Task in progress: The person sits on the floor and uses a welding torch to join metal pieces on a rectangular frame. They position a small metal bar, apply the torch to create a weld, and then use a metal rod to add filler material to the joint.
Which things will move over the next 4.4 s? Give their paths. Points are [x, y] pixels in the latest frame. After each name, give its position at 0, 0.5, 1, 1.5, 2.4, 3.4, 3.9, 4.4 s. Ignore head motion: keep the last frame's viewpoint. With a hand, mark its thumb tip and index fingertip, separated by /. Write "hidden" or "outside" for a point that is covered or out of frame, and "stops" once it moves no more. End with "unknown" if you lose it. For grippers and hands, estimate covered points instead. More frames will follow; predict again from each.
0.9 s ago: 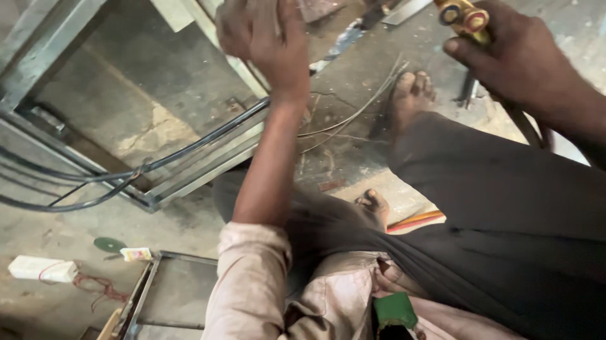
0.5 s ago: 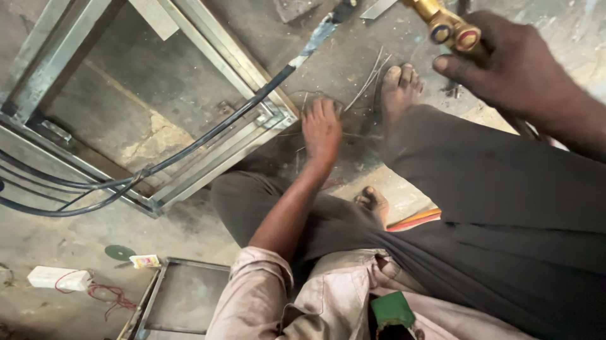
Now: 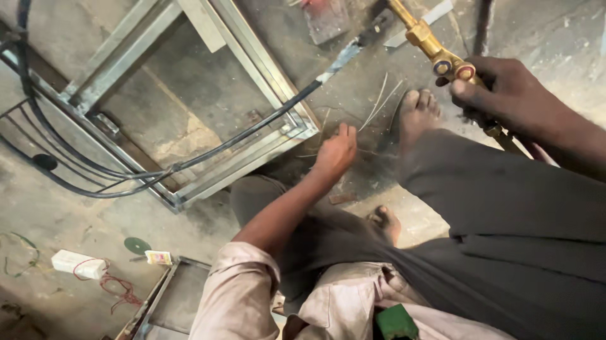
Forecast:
brass gas welding torch: [449, 64] [432, 56] [420, 70] [412, 67] [412, 65] [425, 47] stops
long thin metal filler rod: [347, 142] [281, 136] [213, 82] [220, 78] [219, 80] stops
left hand: [349, 135]/[348, 132] [299, 139]/[292, 128] [236, 64]/[240, 52] [247, 57]/[252, 47] [247, 58]/[253, 48] [248, 55]/[255, 46] [248, 55]/[253, 46] [245, 59]/[250, 48]
right hand: [462, 78]/[455, 85] [456, 41]/[437, 83] [447, 60]/[424, 93] [440, 60]/[417, 91] [440, 63]/[419, 92] [448, 40]/[437, 81] [452, 44]/[442, 83] [446, 43]/[440, 82]

